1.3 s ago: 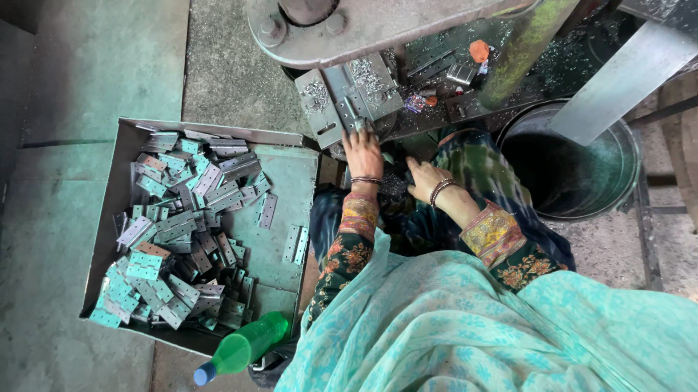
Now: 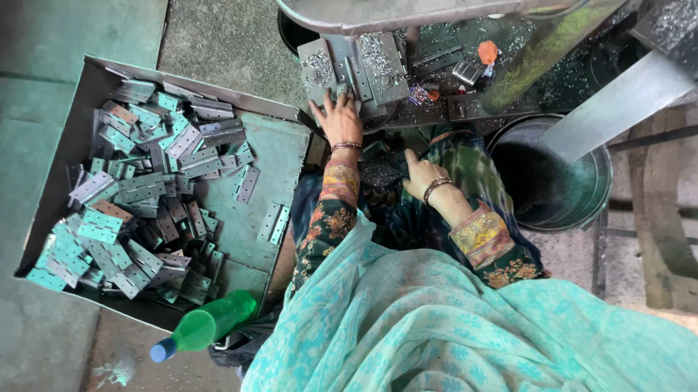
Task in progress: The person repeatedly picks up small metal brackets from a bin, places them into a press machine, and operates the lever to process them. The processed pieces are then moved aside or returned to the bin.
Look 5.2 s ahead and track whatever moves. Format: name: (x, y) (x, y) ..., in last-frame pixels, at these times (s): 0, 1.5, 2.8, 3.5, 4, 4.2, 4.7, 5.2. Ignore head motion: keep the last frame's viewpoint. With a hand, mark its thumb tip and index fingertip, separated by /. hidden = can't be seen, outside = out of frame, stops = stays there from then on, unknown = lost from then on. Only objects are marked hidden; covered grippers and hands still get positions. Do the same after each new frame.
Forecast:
bent press lever with black grip: (400, 161) (396, 164) (405, 175) (407, 176) (404, 192) (403, 186) (394, 172) (395, 168)
steel hinge with holes: (351, 78) (344, 81) (344, 74) (341, 69) (336, 70) (336, 65) (318, 83) (318, 83)
left hand: (356, 105)/(351, 95) (349, 107)/(347, 97) (353, 106)/(353, 96) (354, 107)/(351, 100) (354, 103)/(351, 94) (354, 102)/(349, 96) (273, 213)/(258, 203) (272, 230)/(255, 220)
right hand: (407, 183)/(411, 154) (405, 184)/(406, 153) (410, 197)/(413, 164) (411, 195)/(415, 163) (404, 207)/(409, 177) (403, 201)/(409, 173) (397, 189)/(401, 159) (398, 185)/(402, 153)

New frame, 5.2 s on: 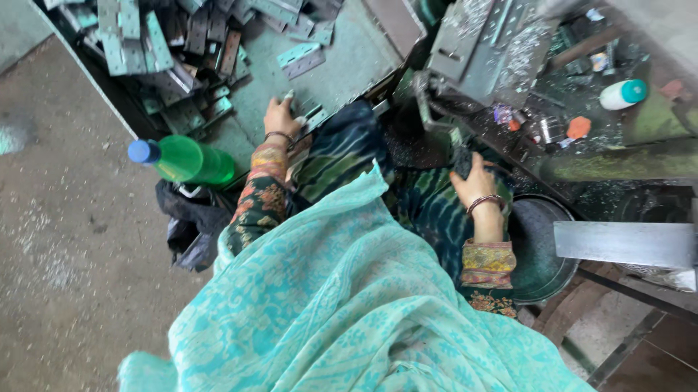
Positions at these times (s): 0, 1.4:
steel hinge with holes: (311, 118) (492, 75)
left hand: (301, 120)/(292, 98) (460, 69)/(464, 44)

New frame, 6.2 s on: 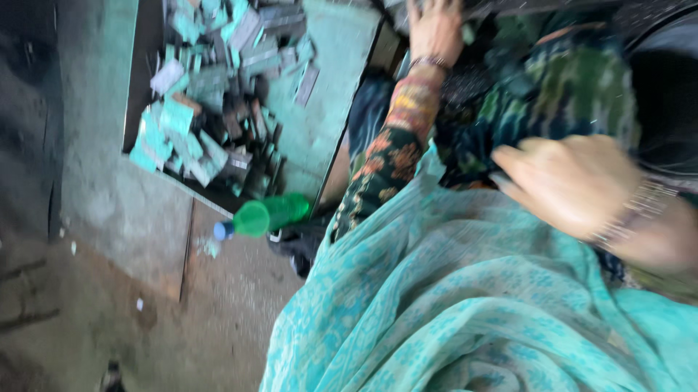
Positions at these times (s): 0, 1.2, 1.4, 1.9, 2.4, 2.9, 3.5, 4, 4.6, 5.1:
bent press lever with black grip: (510, 74) (512, 77) (517, 80) (508, 80) (510, 66) (516, 90) (515, 84) (517, 82) (516, 70) (516, 59)
right hand: (512, 189)/(518, 164) (510, 109)/(531, 70) (508, 111)/(531, 73) (504, 108)/(526, 71) (506, 100)/(531, 64) (510, 113)/(532, 70) (504, 113)/(528, 76) (511, 109)/(534, 73) (510, 104)/(532, 65) (511, 91)/(533, 55)

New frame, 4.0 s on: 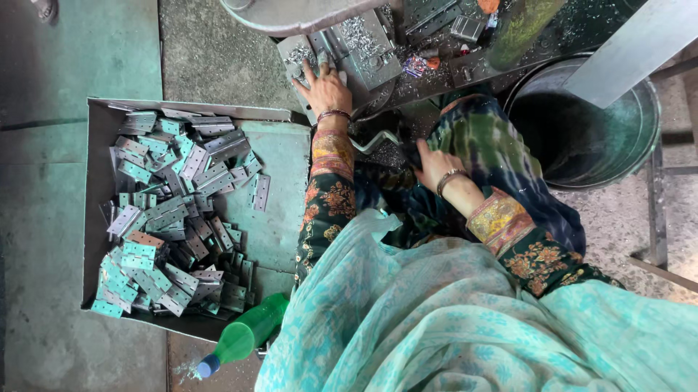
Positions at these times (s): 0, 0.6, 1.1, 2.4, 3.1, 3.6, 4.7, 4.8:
bent press lever with black grip: (411, 152) (406, 145) (400, 139) (385, 138) (414, 156) (414, 158) (410, 150) (405, 149)
steel hinge with holes: (329, 48) (324, 39) (347, 90) (343, 80) (337, 68) (329, 58) (326, 46) (325, 42)
left hand: (338, 81)/(333, 68) (333, 81)/(331, 70) (349, 118)/(345, 107) (358, 100)/(345, 97) (354, 90)/(343, 91) (344, 89)/(335, 83) (338, 90)/(333, 75) (337, 83)/(332, 69)
right hand: (417, 171)/(422, 142) (414, 168)/(418, 138) (409, 160)/(414, 132) (383, 123)/(372, 101) (420, 172)/(421, 140) stops

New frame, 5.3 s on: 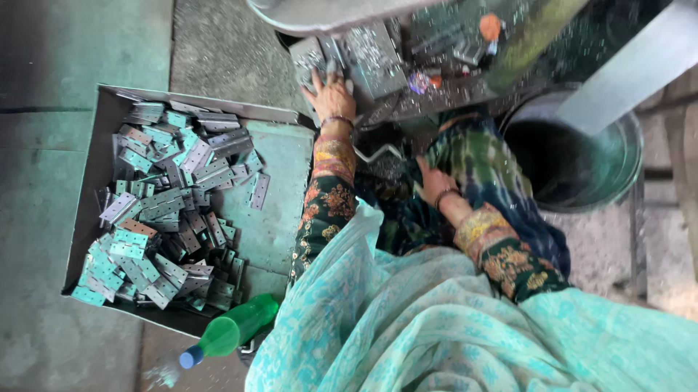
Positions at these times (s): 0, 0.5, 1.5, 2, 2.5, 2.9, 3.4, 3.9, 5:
bent press lever with black grip: (412, 169) (404, 167) (401, 171) (398, 168) (403, 170) (403, 164) (410, 177) (407, 172) (412, 188)
steel hinge with holes: (336, 50) (339, 69) (339, 69) (339, 69) (339, 69) (339, 69) hidden hidden hidden
steel hinge with holes: hidden hidden (285, 219) (266, 199) (353, 113) (352, 101) (344, 83) stops
left hand: (348, 87)/(340, 74) (288, 171)/(274, 162) (292, 224)/(269, 214) (274, 198)/(254, 195) (374, 138)/(365, 124) (367, 128)/(365, 114) (360, 116)/(360, 102) (351, 120)/(349, 108) (350, 107)/(348, 97)
right hand: (417, 185)/(421, 155) (409, 185)/(413, 152) (409, 185)/(411, 151) (407, 184)/(409, 155) (413, 186)/(411, 151) (413, 183)/(414, 150) (417, 194)/(421, 162) (415, 194)/(419, 160) (415, 201)/(420, 170)

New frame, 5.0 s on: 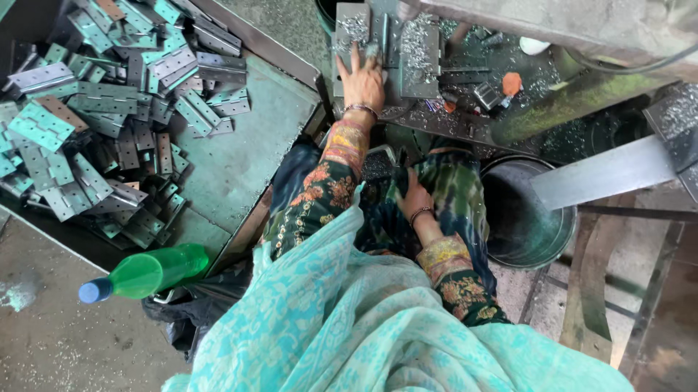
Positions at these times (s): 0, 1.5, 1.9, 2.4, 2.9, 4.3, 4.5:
bent press lever with black grip: (400, 179) (410, 160) (423, 140) (409, 162) (409, 162) (407, 174) (404, 186)
steel hinge with holes: (384, 39) (387, 89) (377, 115) (403, 92) (383, 74) (387, 49) (388, 43)
left hand: (380, 72)/(380, 60) (377, 120)/(378, 108) (380, 118)/(378, 107) (368, 92)/(358, 67) (382, 107)/(376, 98) (381, 80)/(380, 71) (381, 75)/(380, 66)
right hand: (396, 191)/(412, 164) (407, 177)/(420, 149) (412, 141)/(426, 121) (422, 107)/(426, 87) (403, 151)/(405, 128) (408, 193)/(423, 164) (402, 197)/(420, 170)

